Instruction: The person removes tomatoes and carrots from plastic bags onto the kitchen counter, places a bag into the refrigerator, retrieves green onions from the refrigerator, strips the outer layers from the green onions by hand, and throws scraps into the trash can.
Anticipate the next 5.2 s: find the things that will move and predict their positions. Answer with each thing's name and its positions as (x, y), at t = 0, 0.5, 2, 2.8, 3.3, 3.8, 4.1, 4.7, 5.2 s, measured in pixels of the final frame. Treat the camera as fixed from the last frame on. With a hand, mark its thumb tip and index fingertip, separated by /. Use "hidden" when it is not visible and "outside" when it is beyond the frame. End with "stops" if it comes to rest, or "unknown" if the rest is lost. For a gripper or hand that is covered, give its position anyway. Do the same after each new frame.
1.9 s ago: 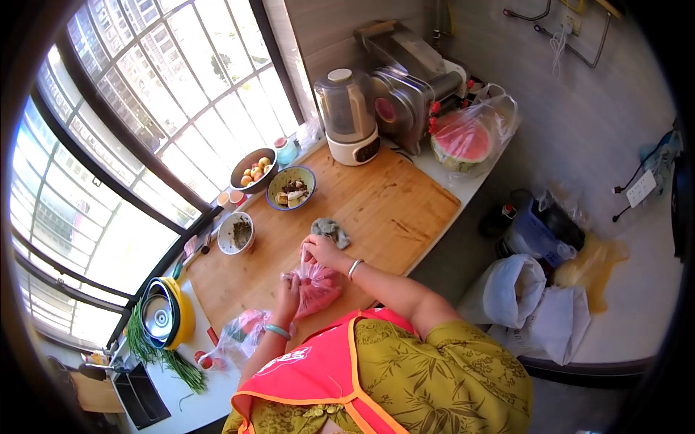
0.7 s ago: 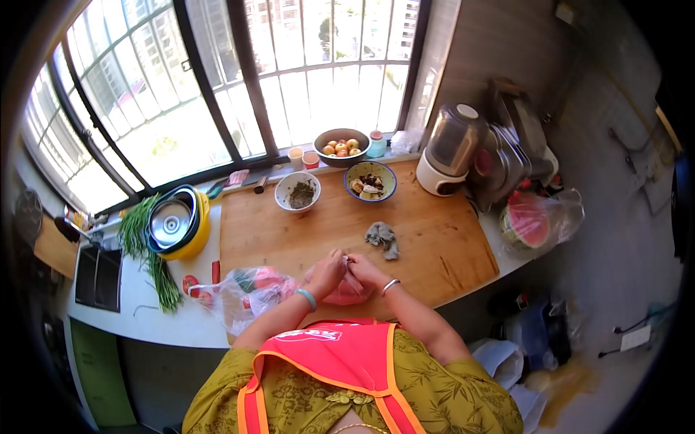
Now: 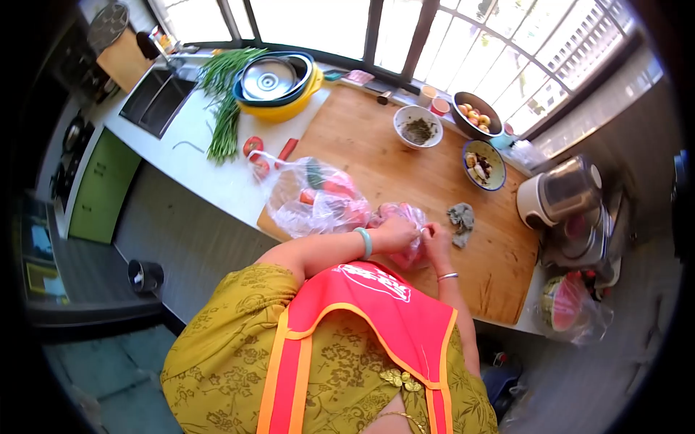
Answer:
small pink plastic bag of tomatoes: (404, 233) (391, 227) (270, 175) (280, 170) (259, 184) (261, 192) (214, 189) hidden hidden
clear plastic bag of carrots and vegetables: (315, 199) (315, 199) (289, 192) (294, 198) (300, 208) (333, 222) (311, 220) (303, 219) (304, 228)
left hand: (408, 238)/(410, 237) (363, 202)/(369, 187) (247, 147)/(266, 147) (238, 149)/(261, 147) (257, 184)/(267, 184) (256, 163)/(268, 162) (259, 165)/(267, 160) (291, 191)/(295, 201) (295, 177)/(295, 191)
right hand: (426, 229)/(425, 228) (409, 242)/(412, 220) (337, 193)/(338, 192) (349, 190)/(350, 187) (341, 216)/(351, 185) (402, 233)/(400, 237) (333, 211)/(333, 207) (290, 202)/(294, 185) (291, 199)/(300, 202)

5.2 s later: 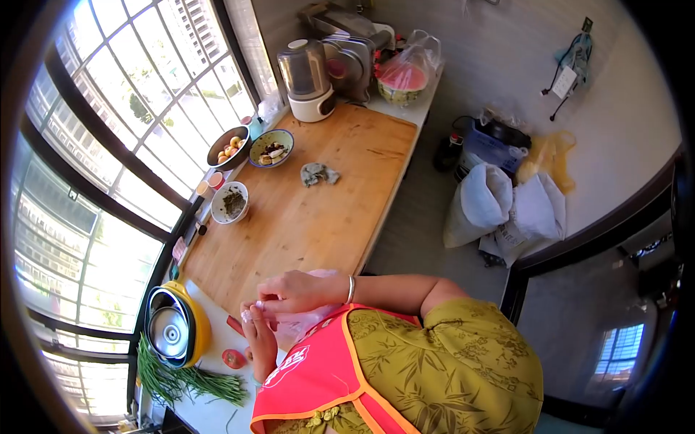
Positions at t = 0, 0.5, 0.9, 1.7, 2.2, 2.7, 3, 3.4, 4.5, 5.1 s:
clear plastic bag of carrots and vegetables: (304, 312) (301, 317) (303, 310) (294, 297) (284, 310) (280, 307) (279, 307) (271, 309) (285, 309) (285, 306)
left hand: (251, 306)/(263, 309) (270, 318)/(267, 314) (252, 304)/(247, 307) (268, 332)/(269, 341) (267, 283)/(271, 287) (282, 296)/(284, 294) (274, 293)/(280, 293) (279, 290)/(283, 284) (288, 299)/(284, 297) (274, 292)/(268, 289)
right hand: (267, 309)/(271, 303) (254, 297)/(259, 299) (264, 301)/(264, 300) (310, 247)/(311, 247) (270, 297)/(268, 294) (266, 287)/(270, 294) (266, 280)/(267, 287) (264, 270)/(261, 275) (278, 286)/(274, 285) (279, 285)/(274, 286)

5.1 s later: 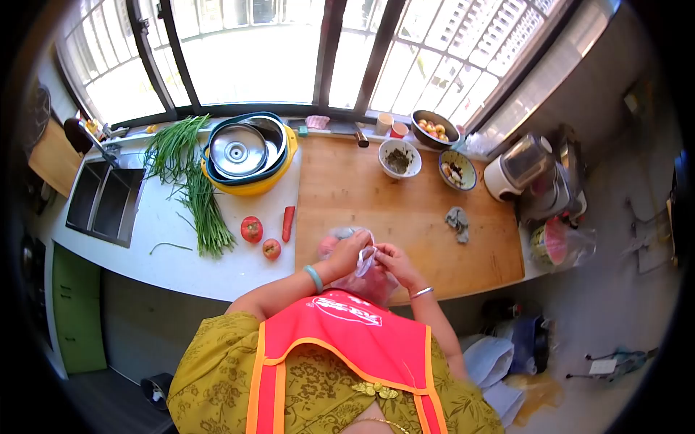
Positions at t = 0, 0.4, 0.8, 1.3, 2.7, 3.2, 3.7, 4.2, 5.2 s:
clear plastic bag of carrots and vegetables: (359, 267) (357, 265) (356, 263) (357, 265) outside outside outside outside outside
left hand: (369, 252)/(369, 245) (368, 257)/(367, 254) (362, 275)/(360, 271) (338, 279)/(339, 277) (425, 420)/(424, 419) outside outside outside unknown
right hand: (376, 252)/(371, 247) (379, 249)/(379, 250) (385, 248)/(384, 250) (361, 269)/(368, 256) outside outside outside outside unknown

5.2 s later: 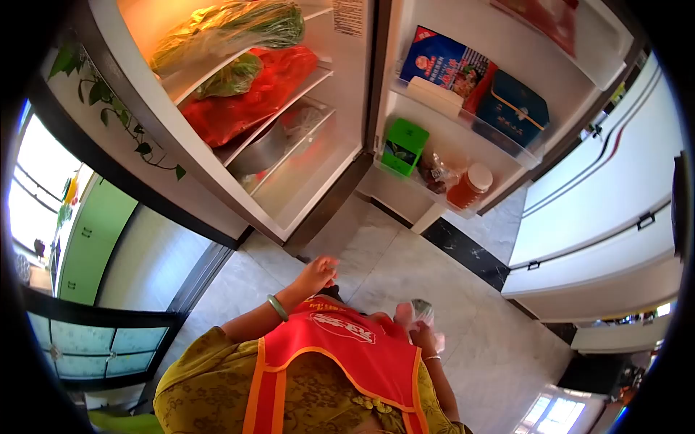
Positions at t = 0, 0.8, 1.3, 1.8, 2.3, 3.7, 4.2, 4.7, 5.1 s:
clear plastic bag of carrots and vegetables: (418, 323) (329, 142) (309, 110) (298, 110) stops
clear refrigerator drawer: (302, 179) (302, 179) (302, 179) (302, 179) (302, 179) (302, 173) (308, 175) (312, 174) (316, 176)
left hand: (334, 270)/(337, 266) (333, 184)/(328, 177) (322, 136)/(321, 131) (310, 126)/(308, 123) (296, 116)/(296, 111) (265, 206)/(247, 186) (265, 207)/(248, 186) (298, 239)/(283, 224) (326, 259)/(311, 248)
right hand: (413, 330)/(416, 324) (345, 125)/(341, 123) (318, 87)/(312, 85) (309, 114)/(304, 104) (312, 106)/(314, 103) (298, 169)/(298, 168) (312, 176)/(313, 175) (324, 187)/(322, 183) (328, 187)/(328, 184)

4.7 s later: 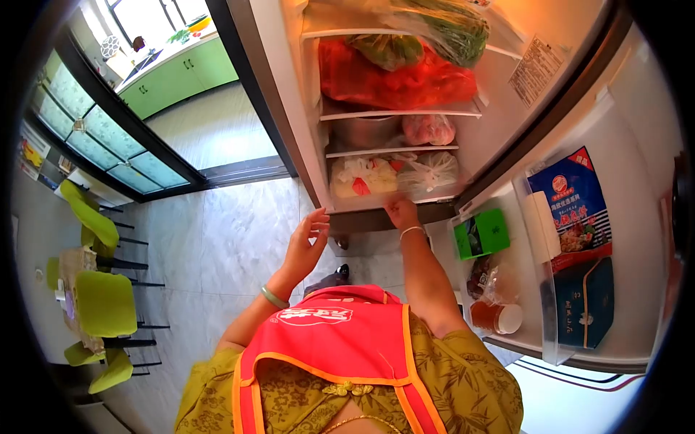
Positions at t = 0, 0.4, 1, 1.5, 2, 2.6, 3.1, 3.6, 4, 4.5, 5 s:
white plastic bag of greens: (400, 168) (400, 168) (400, 168) (396, 171) (416, 177) (401, 153) (405, 161) (401, 162) (400, 160) (399, 159) (391, 158)
left hand: (324, 233)/(324, 211) (332, 267)/(329, 248) (338, 238)/(339, 219) (361, 217)/(365, 199) (382, 177)/(390, 158) (359, 133)/(355, 138) (366, 133)/(363, 133) (371, 119)/(368, 122) (370, 127)/(366, 128) (371, 121)/(368, 126) (367, 121)/(363, 125)
right hand: (393, 204)/(394, 199) (395, 206)/(397, 205) (389, 199)/(386, 197) (398, 179)/(400, 174) (439, 217)/(441, 212) (447, 123)/(445, 118) (383, 159)/(379, 149) (394, 213)/(388, 203) (398, 149)/(399, 148) (396, 148)/(395, 145) (384, 147)/(384, 141)

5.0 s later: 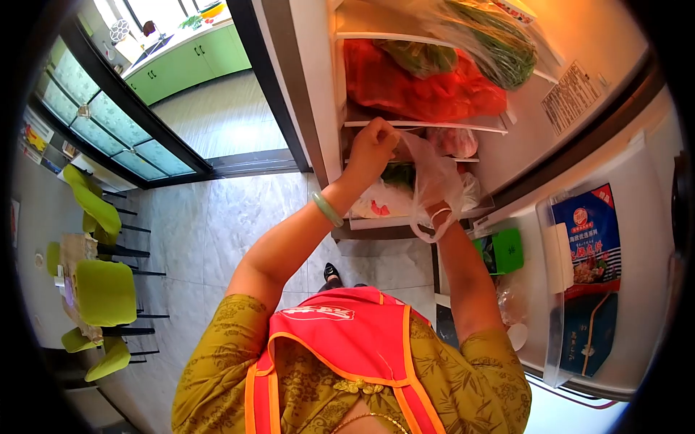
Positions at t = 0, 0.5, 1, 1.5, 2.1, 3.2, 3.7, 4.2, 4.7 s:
white plastic bag of greens: (420, 176) (421, 183) (416, 180) (414, 181) (410, 186) (428, 185) (430, 191) (430, 189) (443, 198)
green onions: hidden hidden hidden hidden (399, 193) (540, 208) hidden (506, 294) (369, 143)
left hand: (397, 135)/(393, 138) (396, 141)/(390, 145) (399, 141)/(394, 143) (397, 143)/(392, 146) (392, 145)/(389, 147) (399, 146)/(397, 146) (400, 149)/(399, 145) (392, 152)/(392, 151) (402, 169)/(406, 159)
right hand: (410, 160)/(409, 153) (404, 167)/(403, 158) (419, 161)/(416, 148) (410, 158)/(404, 144) (421, 169)/(409, 154) (553, 256)/(541, 246) unknown

